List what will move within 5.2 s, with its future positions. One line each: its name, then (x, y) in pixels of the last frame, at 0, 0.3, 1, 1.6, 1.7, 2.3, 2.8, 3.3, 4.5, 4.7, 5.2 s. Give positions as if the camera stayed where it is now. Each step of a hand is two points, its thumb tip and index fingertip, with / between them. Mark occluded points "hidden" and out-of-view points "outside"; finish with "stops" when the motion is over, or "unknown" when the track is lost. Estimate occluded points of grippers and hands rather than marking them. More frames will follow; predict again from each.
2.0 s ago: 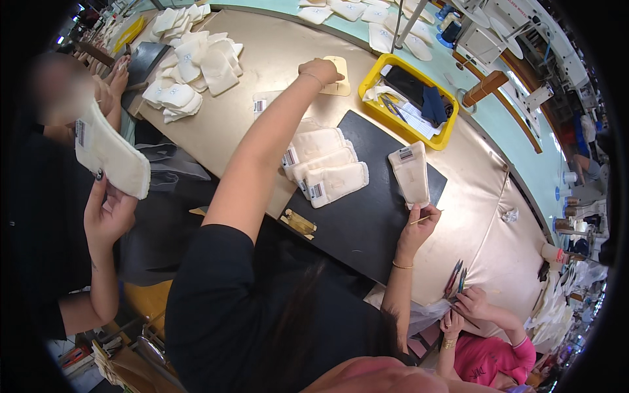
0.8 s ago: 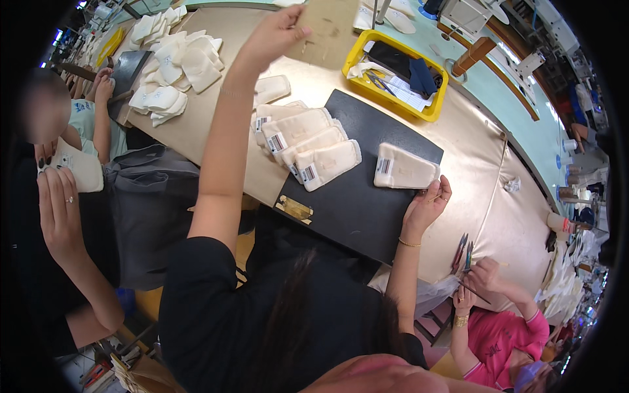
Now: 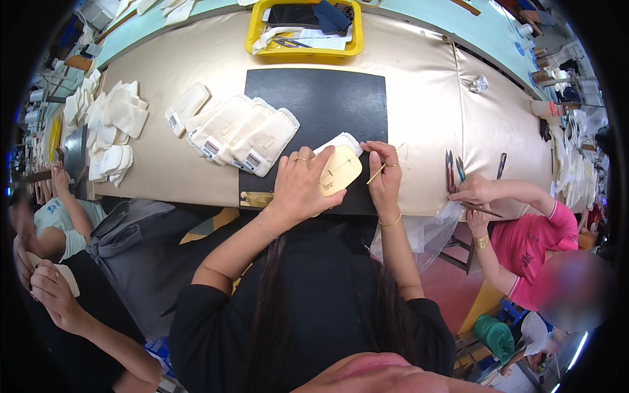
pale yellow marking template: (334, 172) (330, 166) (331, 162) (332, 165) (332, 162) (334, 161) (337, 161) (336, 161) (336, 162) (299, 156) (388, 134)
thin gold marking pen: (376, 174) (375, 177) (383, 178) (364, 153) (364, 149) (358, 150) (360, 150) (359, 155) (395, 152) (392, 157) (450, 160)
cream shoe tongue with label: (337, 147) (351, 151) stops
left hand: (338, 192)/(329, 146) (333, 184)/(327, 150) (331, 182)/(334, 151) (332, 186)/(335, 156) (332, 185)/(335, 155) (333, 183)/(336, 151) (335, 184)/(337, 152) (336, 184)/(337, 151) (335, 182)/(334, 147) (317, 179)/(301, 139) (349, 187)/(334, 141)
right hand: (374, 152)/(371, 146) (374, 154)/(370, 149) (379, 153)/(370, 147) (349, 148)/(355, 154) (346, 147)/(353, 152) (349, 150)/(352, 150) (347, 154)/(353, 154) (346, 154)/(355, 157) (400, 137)/(390, 131) (387, 136)/(379, 138) (418, 142)/(429, 153)

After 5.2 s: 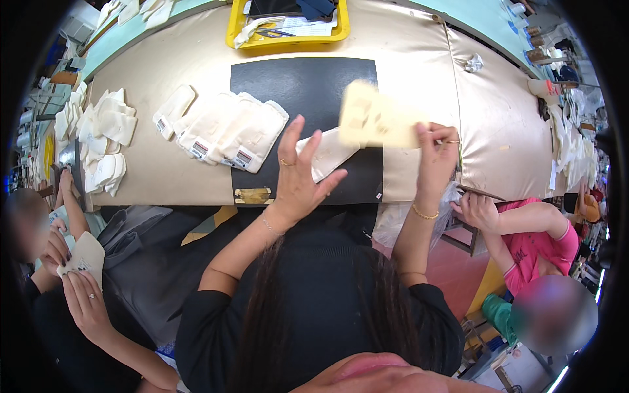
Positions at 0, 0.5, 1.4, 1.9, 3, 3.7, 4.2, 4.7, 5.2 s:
pale yellow marking template: (381, 120) (402, 93) stops
thin gold marking pen: (447, 143) (423, 135) (335, 124) stops
cream shoe tongue with label: (331, 151) (314, 148) (259, 151) stops
cream shoe tongue with label: hidden hidden hidden hidden hidden (388, 204) (396, 216) (409, 222) (301, 174)
clear plastic bag: (428, 226) (428, 226) (428, 226) (417, 219) (429, 228) (426, 230) (428, 227) (440, 221) (428, 218)
left hand: (344, 177)/(324, 131) (322, 171)/(311, 127) (311, 153)/(317, 114) (344, 190)/(362, 181) (360, 215)/(363, 212) (359, 211)/(363, 208) (356, 212)/(362, 208) (368, 218)/(374, 213) (376, 213)/(382, 208)
right hand: (413, 126)/(425, 137) (409, 127)/(422, 133) (356, 181)/(356, 170) (408, 224)/(418, 210) (402, 216)/(411, 209) (373, 205)/(384, 201) (400, 213)/(406, 212) (424, 212)/(417, 196) (331, 140)/(308, 142)

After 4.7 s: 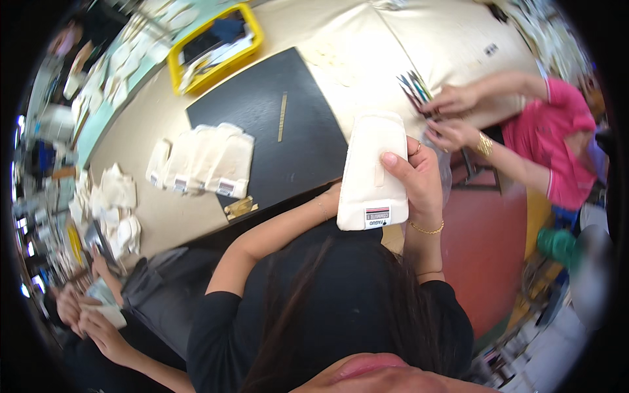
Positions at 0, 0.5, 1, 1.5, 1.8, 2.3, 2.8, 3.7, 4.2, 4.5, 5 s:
cream shoe tongue with label: (374, 172) (239, 167) (214, 197) (213, 197) (221, 189) (225, 183) (220, 182) (316, 146) (401, 187) hidden hidden
clear plastic bag: (439, 167) (427, 168) (433, 151) (437, 151) (435, 154) (435, 155) (435, 155) (397, 189) (405, 178) (408, 180) hidden
left hand: (371, 194)/(376, 187) (378, 187)/(382, 180) (367, 178)/(372, 171) (371, 179)/(376, 172) (374, 179)/(379, 173) (378, 179)/(384, 173) (378, 177)/(384, 171) (375, 182)/(382, 176) (357, 190)/(367, 185) (368, 192)/(379, 183) (376, 180)/(379, 176)
right hand: (381, 154)/(372, 142) (244, 127)/(236, 139) (198, 150)/(229, 172) (198, 147)/(227, 171) (206, 142)/(237, 162) (211, 139)/(242, 156) (212, 142)/(238, 159) (331, 145)/(324, 131) (413, 179)/(416, 173) (334, 139)/(329, 131) (309, 105)/(310, 98)

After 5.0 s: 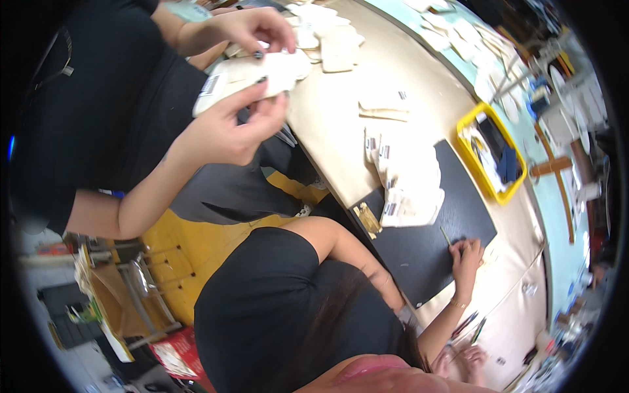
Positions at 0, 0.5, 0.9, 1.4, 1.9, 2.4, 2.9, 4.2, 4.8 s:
thin gold marking pen: (446, 237) (479, 265) (476, 267) hidden hidden hidden hidden hidden hidden
cream shoe tongue with label: (413, 207) (413, 207) (413, 207) (413, 207) (399, 210) (409, 228) (363, 192) (411, 198) (459, 246)
clear plastic bag: hidden hidden hidden hidden hidden (401, 320) (393, 324) hidden (434, 345)
left hand: (389, 306)/(392, 307) (394, 304)/(397, 305) (392, 305)/(395, 306) (388, 307)/(390, 309) (385, 308)/(387, 310) (384, 308)/(386, 310) (382, 311)/(386, 313) (377, 235)/(372, 236) (393, 184)/(402, 149)
right hand: (452, 249)/(457, 248) (475, 275)/(479, 273) (470, 272)/(475, 270) (400, 227)/(428, 182) (402, 222)/(411, 172) (410, 235)/(420, 218) (366, 201)/(380, 178) (412, 203)/(418, 186) (474, 247)/(471, 229)

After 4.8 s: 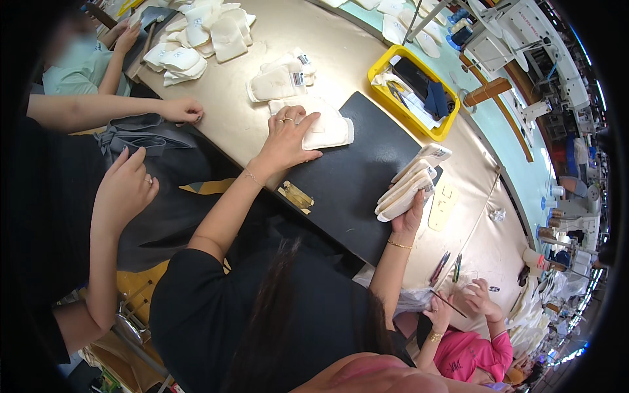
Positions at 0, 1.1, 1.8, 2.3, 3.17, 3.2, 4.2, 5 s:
cream shoe tongue with label: (405, 195) (403, 191) (402, 192) (403, 191) (401, 197) (401, 197) (418, 197) (406, 202)
cream shoe tongue with label: (319, 130) (317, 115) (338, 157) (338, 157) (341, 166) (341, 166) (341, 164) (344, 155)
cream shoe tongue with label: hidden hidden (299, 104) (309, 126) (338, 159) (338, 159) (338, 157) (341, 149)
left hand: (315, 153)/(315, 115) (319, 132)/(304, 93) (298, 95)/(290, 88) (308, 114)/(309, 109) (338, 152)/(332, 145) (338, 152)/(333, 145) (339, 150)/(332, 140) (343, 139)/(339, 139)
right hand: (422, 191)/(414, 174) (420, 187)/(412, 171) (418, 187)/(412, 171) (417, 187)/(412, 171) (415, 190)/(411, 175) (416, 190)/(411, 174) (438, 193)/(425, 172) (423, 197)/(412, 178)

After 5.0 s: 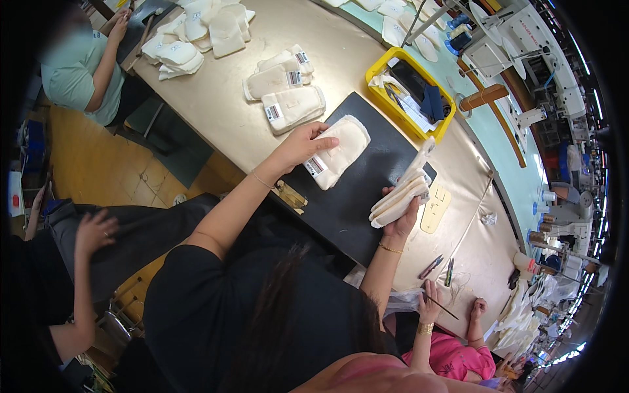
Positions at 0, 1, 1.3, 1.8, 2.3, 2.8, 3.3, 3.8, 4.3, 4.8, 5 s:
cream shoe tongue with label: (399, 204) (331, 201) (335, 198) (331, 193) (331, 196) (324, 196) (322, 203) (340, 179) (343, 167) (368, 205) (375, 239)
cream shoe tongue with label: (339, 155) (331, 174) (331, 173) (328, 170) (329, 172) (323, 168) (314, 182) (336, 160) (335, 148) hidden hidden
cream shoe tongue with label: (336, 149) (335, 168) (336, 166) (333, 163) (332, 166) (323, 160) (314, 175) (338, 154) (337, 142) hidden hidden
cream shoe tongue with label: (293, 107) (293, 107) (296, 103) (273, 98) (288, 126) (305, 115) (316, 165) (340, 145) (336, 137) (380, 153) (391, 201)
small stack of cream shoe tongues: (277, 75) (277, 75) (277, 75) (277, 75) (277, 75) (277, 75) (277, 75) (285, 74) (307, 80) (397, 132) (406, 174)
left hand: (339, 140)/(334, 139) (334, 136)/(337, 128) (296, 108)/(288, 84) (277, 94)/(269, 88) (292, 121)/(293, 92) (309, 103)/(310, 90) (314, 132)/(329, 114) (289, 87)/(284, 52) (308, 99)/(305, 75) (359, 155)/(369, 140) (363, 206)/(372, 170)
right hand: (416, 199)/(405, 180) (338, 203)/(335, 170) (343, 202)/(341, 162) (338, 196)/(339, 159) (340, 198)/(342, 161) (331, 195)/(333, 162) (333, 193)/(323, 177) (344, 192)/(351, 149) (341, 184)/(365, 127) (358, 215)/(379, 173) (361, 249)/(407, 200)

